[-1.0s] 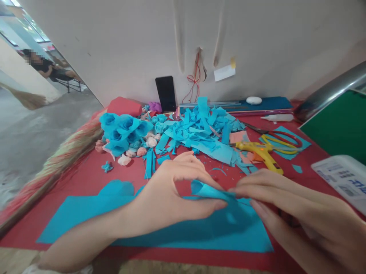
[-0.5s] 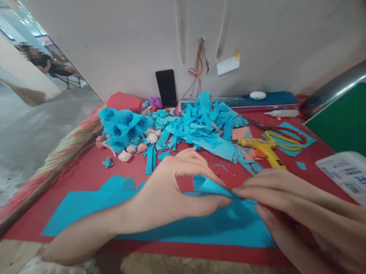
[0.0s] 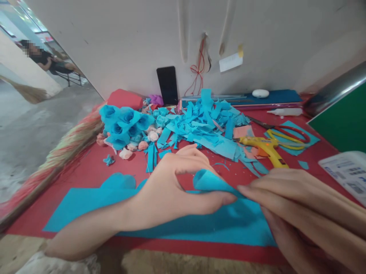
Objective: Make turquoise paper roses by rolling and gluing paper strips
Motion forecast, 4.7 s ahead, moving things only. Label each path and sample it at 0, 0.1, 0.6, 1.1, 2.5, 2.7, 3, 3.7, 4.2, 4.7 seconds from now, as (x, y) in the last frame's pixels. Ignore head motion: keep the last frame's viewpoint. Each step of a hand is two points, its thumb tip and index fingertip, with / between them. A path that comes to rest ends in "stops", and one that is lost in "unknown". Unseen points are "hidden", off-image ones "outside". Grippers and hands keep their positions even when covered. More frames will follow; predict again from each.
rolled turquoise paper rose: (212, 182) (211, 181) (209, 180) (215, 177) (214, 175) (222, 178) (232, 183) (219, 159) (217, 161) (217, 167)
left hand: (234, 199)/(220, 202) (232, 199)/(220, 202) (230, 196)/(217, 202) (239, 202)/(236, 194) (252, 214)/(259, 209) (261, 214)/(271, 211) (271, 215)/(275, 213) (245, 177)/(241, 177) (245, 180)/(245, 178) (244, 190)/(251, 179)
right hand: (270, 234)/(240, 205) (271, 228)/(243, 200) (277, 222)/(252, 200) (262, 196)/(253, 199) unknown

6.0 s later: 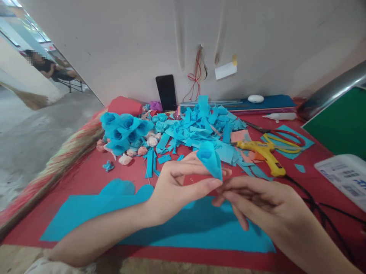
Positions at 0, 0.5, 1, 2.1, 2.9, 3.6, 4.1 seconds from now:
rolled turquoise paper rose: (210, 160) (213, 163) (228, 195) (228, 194) (207, 163) (207, 162) (207, 174)
left hand: (223, 184)/(223, 192) (231, 191)/(221, 202) (228, 198)/(232, 196) (229, 205)/(237, 202) (222, 188)/(224, 193) (216, 187)/(223, 184) (223, 197)/(224, 192)
right hand: (222, 196)/(219, 198) (225, 195)/(220, 201) (224, 197)/(220, 205) (224, 202)/(214, 209) (222, 203)/(217, 201) (215, 195)/(212, 201) (228, 187)/(222, 203)

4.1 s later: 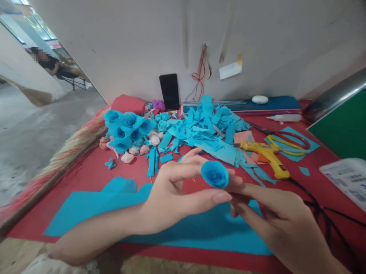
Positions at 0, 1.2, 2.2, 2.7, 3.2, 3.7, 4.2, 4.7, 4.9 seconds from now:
rolled turquoise paper rose: (215, 174) (216, 173) (216, 170) (216, 170) (229, 170) (228, 173) (244, 179) (229, 160) (230, 154)
left hand: (235, 200)/(234, 194) (235, 200)/(241, 194) (238, 199)/(245, 196) (237, 199)/(238, 192) (236, 198)/(227, 198) (231, 197)/(229, 206) (235, 201)/(229, 203) (210, 168)/(208, 169) (209, 164)/(210, 163)
right hand: (236, 189)/(229, 204) (249, 209)/(239, 207) (244, 205)/(230, 207) (239, 201)/(230, 207) (226, 202)/(220, 210) (226, 206)/(217, 212) (218, 207)/(217, 215) (268, 155)/(271, 152) (269, 159)/(272, 163)

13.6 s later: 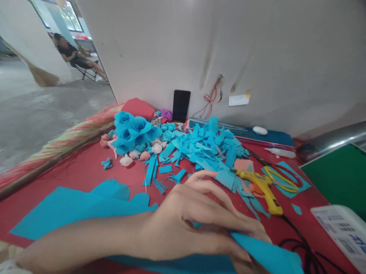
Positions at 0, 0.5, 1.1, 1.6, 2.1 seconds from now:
rolled turquoise paper rose: (266, 255) (265, 253) (262, 245) (251, 216) (239, 204)
left hand: (248, 255)/(260, 250) (246, 255)/(264, 248) (254, 248)/(266, 233) (268, 261)/(263, 214) (258, 247)/(262, 172)

